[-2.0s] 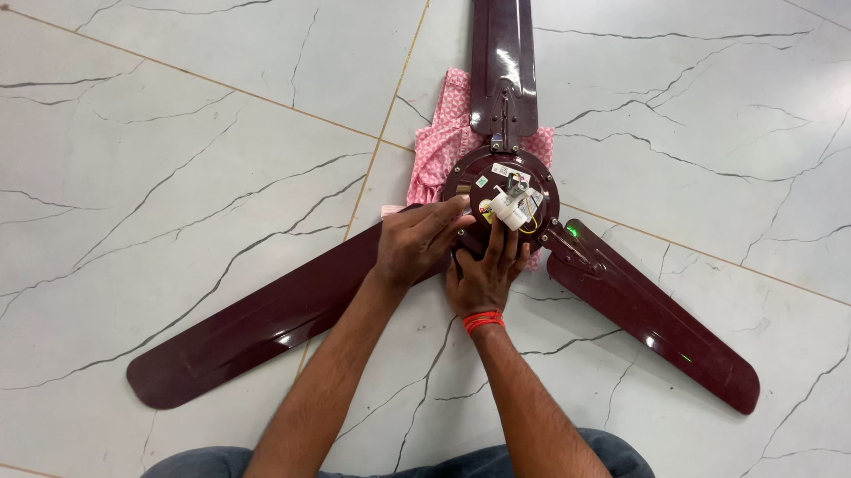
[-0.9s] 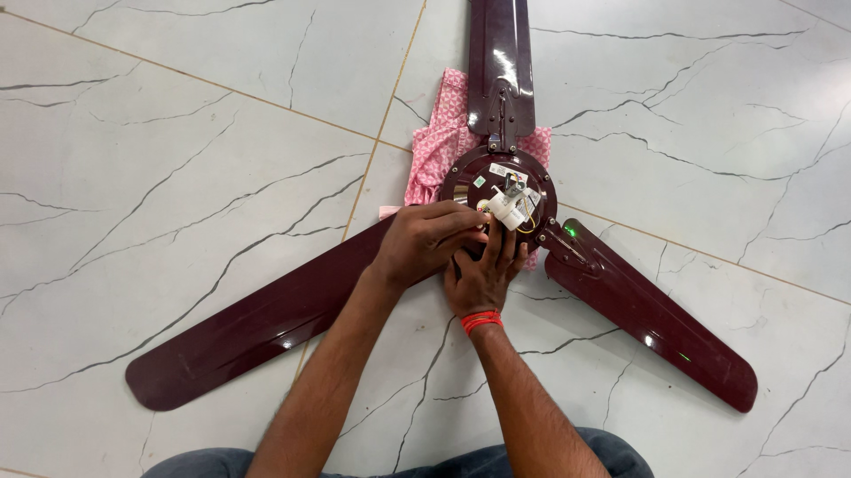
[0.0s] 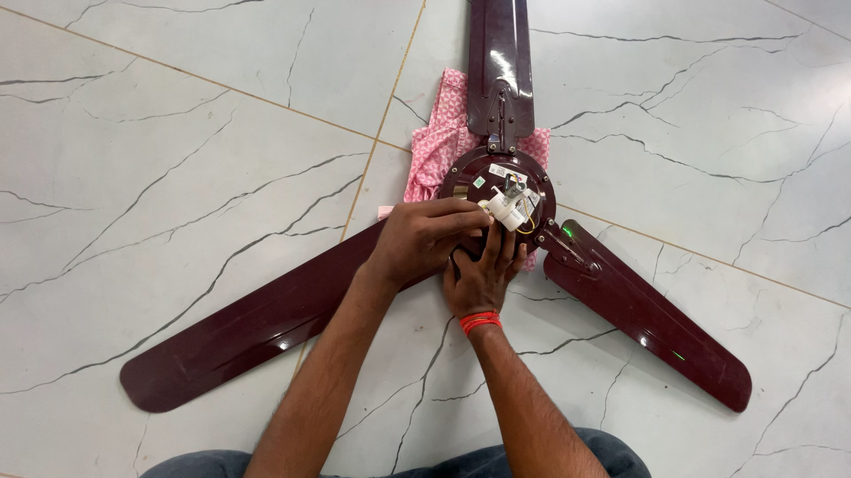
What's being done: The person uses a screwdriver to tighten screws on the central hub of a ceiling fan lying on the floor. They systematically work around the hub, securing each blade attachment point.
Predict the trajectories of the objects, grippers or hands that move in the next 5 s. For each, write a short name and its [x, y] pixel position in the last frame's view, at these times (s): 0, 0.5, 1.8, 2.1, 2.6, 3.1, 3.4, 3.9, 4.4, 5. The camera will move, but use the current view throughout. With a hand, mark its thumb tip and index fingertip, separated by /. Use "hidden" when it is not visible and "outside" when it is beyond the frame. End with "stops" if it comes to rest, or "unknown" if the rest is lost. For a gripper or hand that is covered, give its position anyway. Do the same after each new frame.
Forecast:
clear screwdriver with red cap: hidden [474, 223] [456, 237] [460, 232] [468, 249] [487, 251] [537, 243] [571, 218] [588, 214] [587, 144]
left hand: [479, 234]/[485, 218] [488, 232]/[477, 212] [444, 258]/[439, 235] [447, 265]/[441, 243] [466, 288]/[459, 272] [482, 299]/[473, 261] [464, 272]/[451, 229] [459, 244]/[444, 203] [449, 175]/[389, 132] [445, 184]/[386, 134]
right hand: [450, 261]/[457, 261] [449, 261]/[454, 252] [456, 262]/[464, 264] [459, 267]/[461, 268] [458, 277]/[484, 267] [473, 274]/[485, 263] [531, 263]/[540, 252] [583, 239]/[585, 221] [602, 235]/[603, 216] [601, 138]/[596, 137]

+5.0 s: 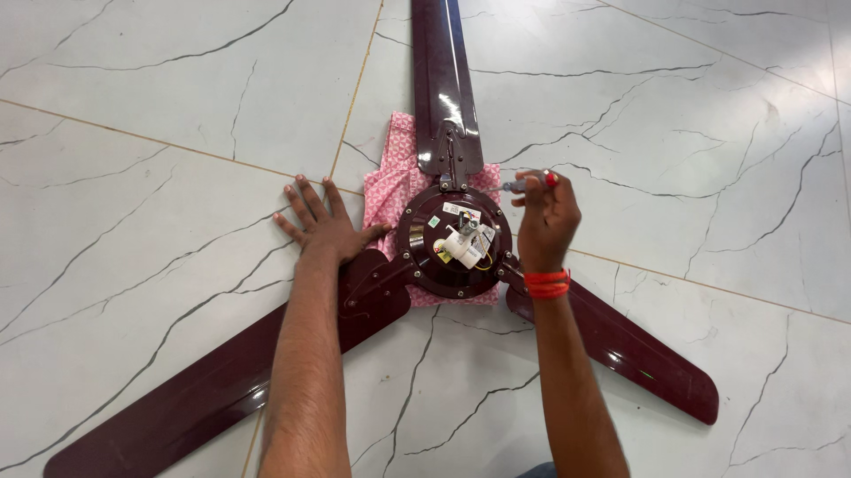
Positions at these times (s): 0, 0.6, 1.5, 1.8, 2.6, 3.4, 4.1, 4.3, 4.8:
clear screwdriver with red cap: [521, 186] [508, 157] [508, 148] [507, 147] hidden hidden hidden hidden hidden
right hand: [533, 181]/[529, 179] [494, 157]/[505, 157] [488, 157]/[507, 142] [489, 153]/[508, 140] [493, 164]/[506, 162] [488, 172]/[505, 166] [492, 170]/[506, 172] [503, 176]/[513, 181] [501, 163]/[503, 161]

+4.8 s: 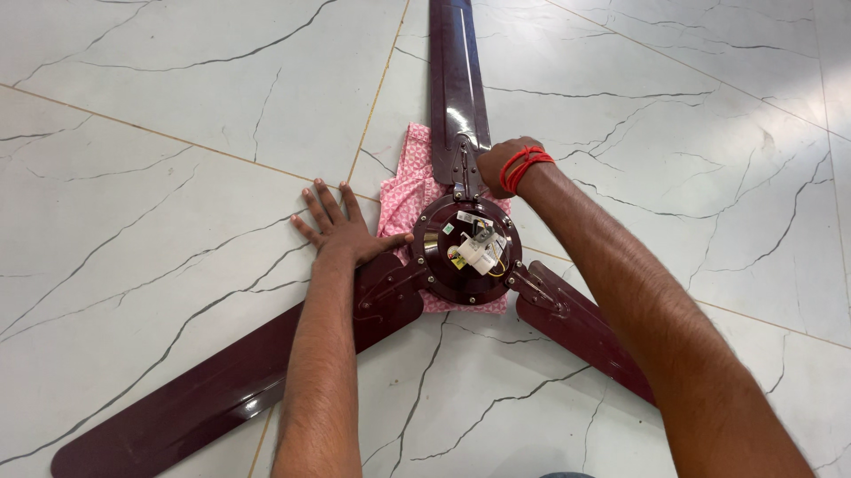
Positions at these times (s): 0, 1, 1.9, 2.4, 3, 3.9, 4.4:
clear screwdriver with red cap: hidden [493, 162] [520, 183] [506, 182] [492, 171] [487, 172] [483, 167]
right hand: [505, 185]/[506, 184] [491, 176]/[491, 151] [513, 175]/[553, 146] [508, 176]/[528, 144] [480, 177]/[504, 149] [487, 166]/[493, 155] [476, 158]/[484, 145]

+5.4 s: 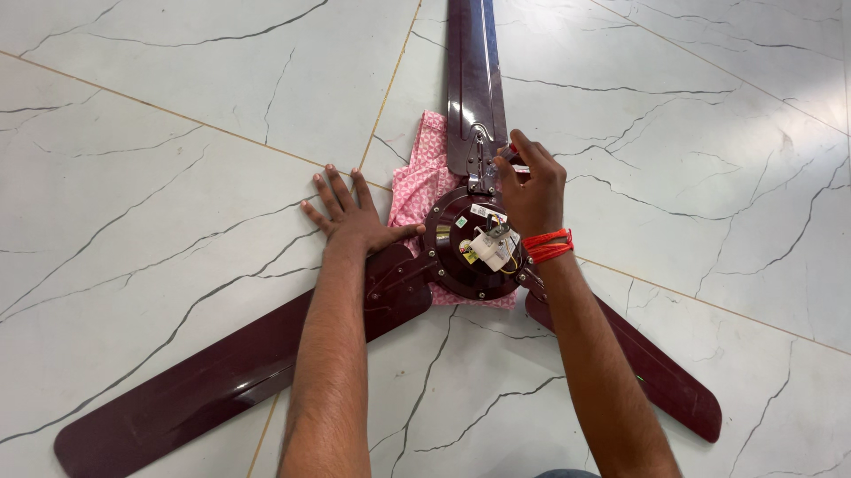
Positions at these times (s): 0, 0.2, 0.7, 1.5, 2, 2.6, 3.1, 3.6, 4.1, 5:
clear screwdriver with red cap: [504, 157] [503, 157] [498, 157] [514, 162] stops
right hand: [496, 159]/[508, 131] [488, 161]/[504, 133] [486, 158]/[498, 130] [505, 156]/[530, 121] [512, 166]/[539, 133] [515, 149]/[532, 137] [525, 156]/[536, 132] [534, 156]/[544, 133] [526, 153]/[538, 138] [518, 165]/[530, 142]

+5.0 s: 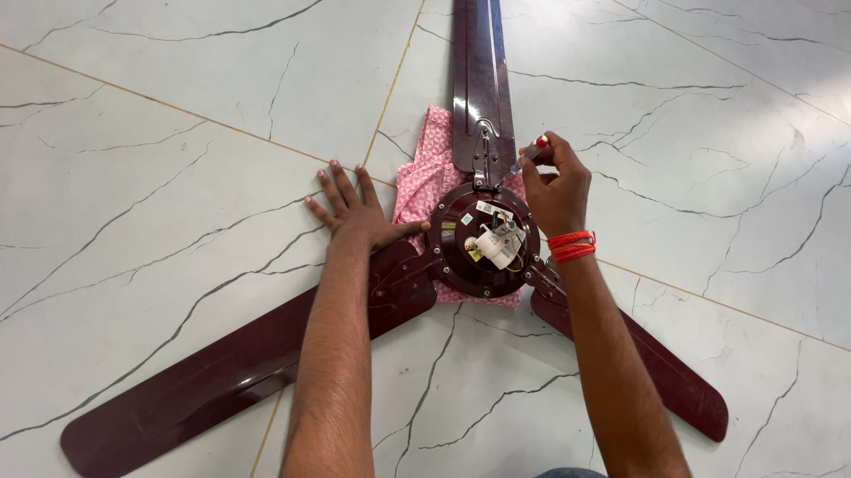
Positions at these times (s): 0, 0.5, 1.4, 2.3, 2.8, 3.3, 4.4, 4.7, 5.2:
clear screwdriver with red cap: [525, 157] [528, 159] [575, 255] stops
right hand: [525, 160]/[538, 136] [528, 154]/[550, 132] [580, 251]/[592, 241] [575, 257]/[585, 242] [571, 250]/[589, 231] [568, 261]/[571, 243] [579, 253]/[587, 231] [574, 250]/[577, 245] [569, 258]/[578, 249]

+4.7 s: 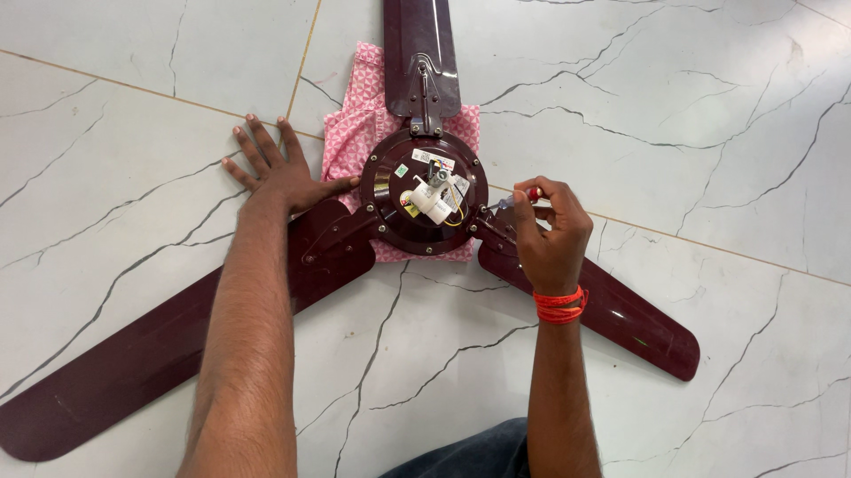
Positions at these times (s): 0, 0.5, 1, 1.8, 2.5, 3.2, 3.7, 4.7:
clear screwdriver with red cap: [513, 200] [517, 201] [519, 203] [515, 233] [512, 223] [509, 221] [509, 222] [521, 215]
right hand: [517, 190]/[521, 184] [513, 199]/[525, 189] [513, 196]/[516, 188] [509, 227]/[521, 223] [510, 228]/[530, 198] [511, 221]/[525, 199] [502, 223]/[526, 203] [519, 215]/[539, 206]

